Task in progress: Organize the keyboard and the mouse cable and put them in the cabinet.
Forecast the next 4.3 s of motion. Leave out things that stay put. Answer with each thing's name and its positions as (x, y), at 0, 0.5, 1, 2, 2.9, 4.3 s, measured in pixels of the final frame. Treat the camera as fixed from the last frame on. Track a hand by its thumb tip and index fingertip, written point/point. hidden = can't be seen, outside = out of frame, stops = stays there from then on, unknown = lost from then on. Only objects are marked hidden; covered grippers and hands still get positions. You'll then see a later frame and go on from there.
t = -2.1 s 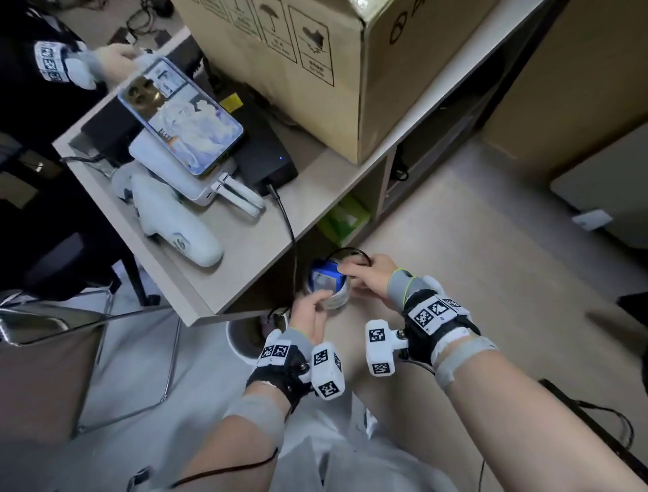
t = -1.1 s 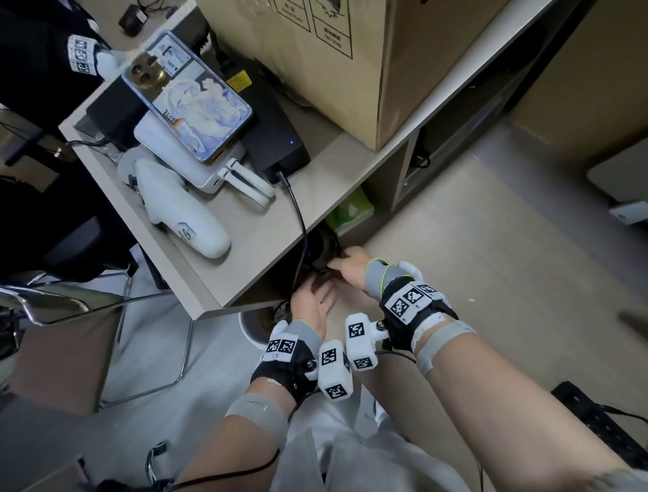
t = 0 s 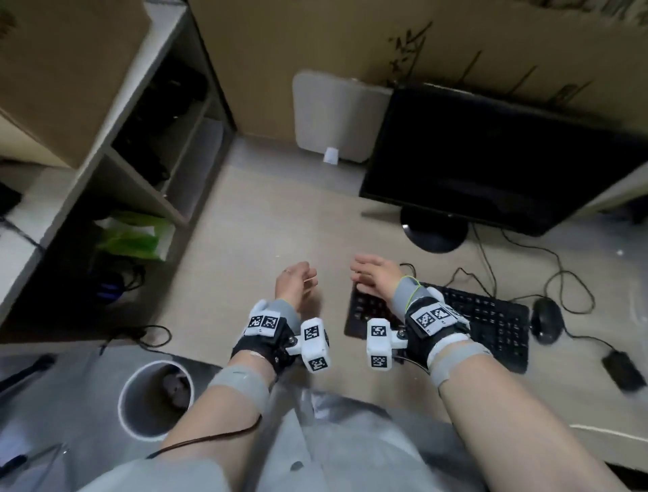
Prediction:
black keyboard: (446, 325) (419, 311) (410, 314) (443, 337) stops
black power adapter with cable: (624, 371) (624, 371) (624, 371) (624, 371) (598, 286) (546, 283)
left hand: (311, 268)/(312, 271) (377, 291)/(359, 287) (388, 297)/(349, 297) (465, 287)/(434, 274) (601, 249)/(603, 258) outside/(622, 268)
right hand: (356, 266)/(353, 260) (480, 334)/(486, 329) (509, 330)/(523, 330) (552, 329)/(552, 334) (603, 307)/(597, 288) (631, 227)/(634, 247)

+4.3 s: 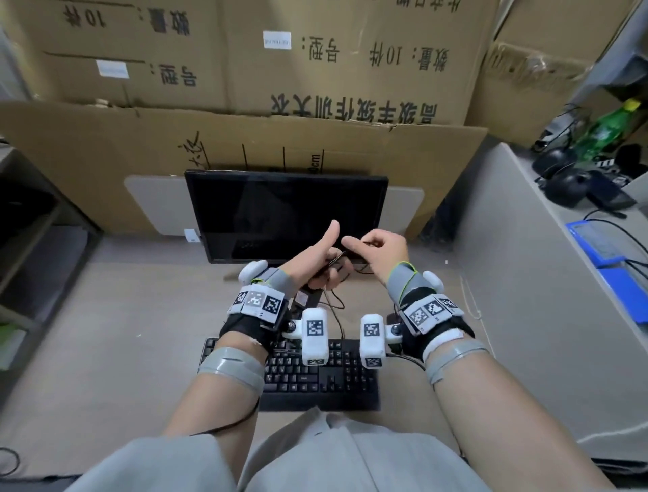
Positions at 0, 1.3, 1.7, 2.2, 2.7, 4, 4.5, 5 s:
black power adapter with cable: (310, 293) (315, 283) (324, 277) (326, 290) (330, 283) (326, 279) (325, 275) (335, 263)
left hand: (336, 218)/(346, 268) (309, 210)/(345, 251) (306, 196)/(354, 242) (322, 209)/(356, 269) (318, 212)/(345, 232) (335, 213)/(332, 239) (334, 207)/(336, 233) (341, 208)/(356, 224)
right hand: (345, 238)/(360, 252) (329, 262)/(331, 270) (355, 251)/(350, 253) (335, 240)/(345, 253) (344, 255)/(336, 249) (344, 244)/(344, 251) (341, 241)/(343, 251) (348, 234)/(347, 243)

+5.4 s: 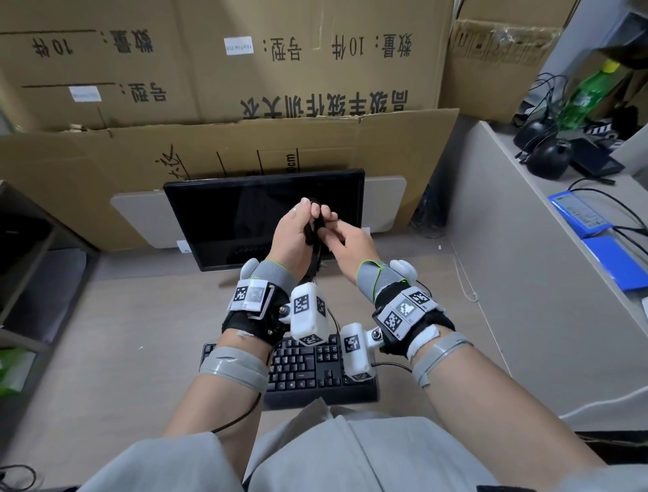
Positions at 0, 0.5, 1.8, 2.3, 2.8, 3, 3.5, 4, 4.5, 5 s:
black power adapter with cable: (314, 256) (315, 264) (355, 300) (393, 290) (392, 289) (380, 295) (308, 313) (258, 345) (235, 343) (232, 343)
white zip tie: (465, 279) (465, 279) (465, 279) (465, 279) (448, 270) (389, 244) (298, 261) (276, 276) (233, 280) (217, 267)
left hand: (309, 200)/(318, 215) (298, 200)/(309, 207) (379, 253)/(378, 265) (406, 252)/(400, 263) (394, 258)/(402, 266) (382, 254)/(386, 266) (309, 254)/(316, 276) (272, 277)/(286, 317) (241, 275)/(252, 302) (228, 271)/(238, 288)
right hand: (321, 231)/(319, 226) (306, 269)/(306, 255) (387, 243)/(387, 255) (437, 261)/(438, 279) (441, 286)/(449, 285) (410, 263)/(409, 257) (325, 279)/(327, 289) (287, 276)/(290, 279) (267, 275)/(270, 288) (244, 302)/(240, 306)

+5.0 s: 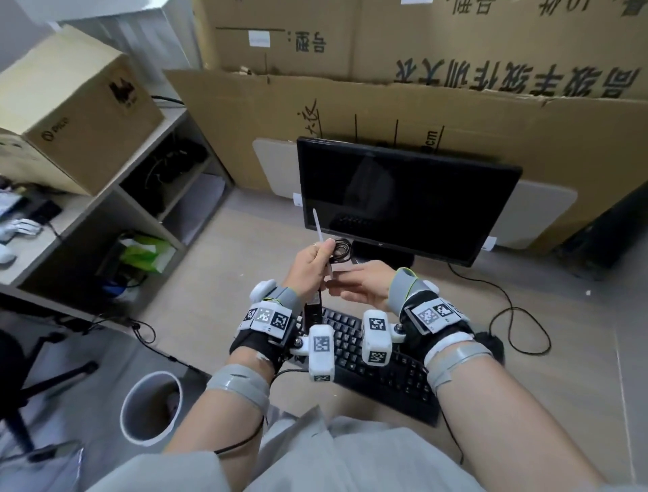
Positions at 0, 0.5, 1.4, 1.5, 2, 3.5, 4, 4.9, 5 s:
black power adapter with cable: (312, 310) (308, 303) (327, 309) (328, 310) (329, 308) (332, 307) (335, 312) (339, 307) (346, 295)
white zip tie: (320, 233) (353, 240) (360, 246) (359, 247) (364, 244) hidden (375, 264) (349, 251) (328, 243)
left hand: (329, 241)/(333, 261) (342, 240)/(343, 281) (360, 248)/(358, 285) (360, 248)/(359, 285) (362, 248)/(360, 281) (362, 254)/(357, 277) (362, 272)/(361, 292) (336, 250)/(345, 263) (325, 237)/(339, 245)
right hand: (334, 276)/(330, 277) (351, 243)/(347, 247) (363, 249)/(358, 246) (361, 251)/(357, 247) (366, 246)/(362, 246) (357, 251)/(358, 260) (384, 256)/(383, 257) (354, 258)/(357, 250) (346, 260)/(365, 248)

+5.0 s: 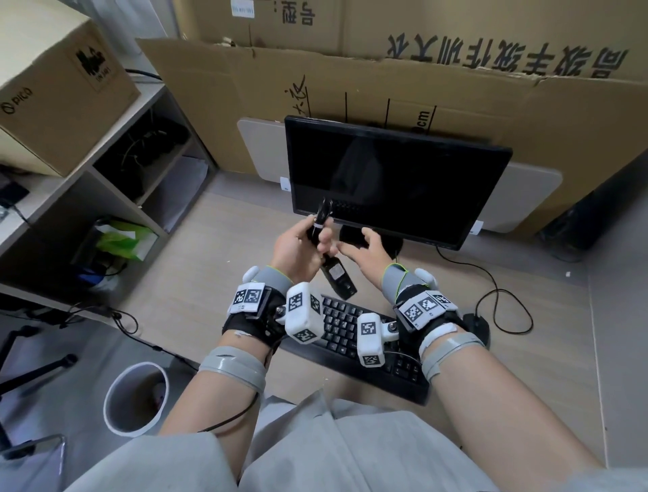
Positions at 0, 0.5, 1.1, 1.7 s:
black power adapter with cable: (338, 277) (303, 266) (199, 228) (172, 198)
white zip tie: (319, 225) (236, 234) (157, 204) (135, 177)
left hand: (317, 219)/(331, 226) (273, 227)/(275, 226) (180, 202)/(183, 199) (151, 190)/(152, 186)
right hand: (338, 243)/(357, 231) (288, 254)/(287, 238) (185, 218)/(193, 212) (173, 205)/(176, 192)

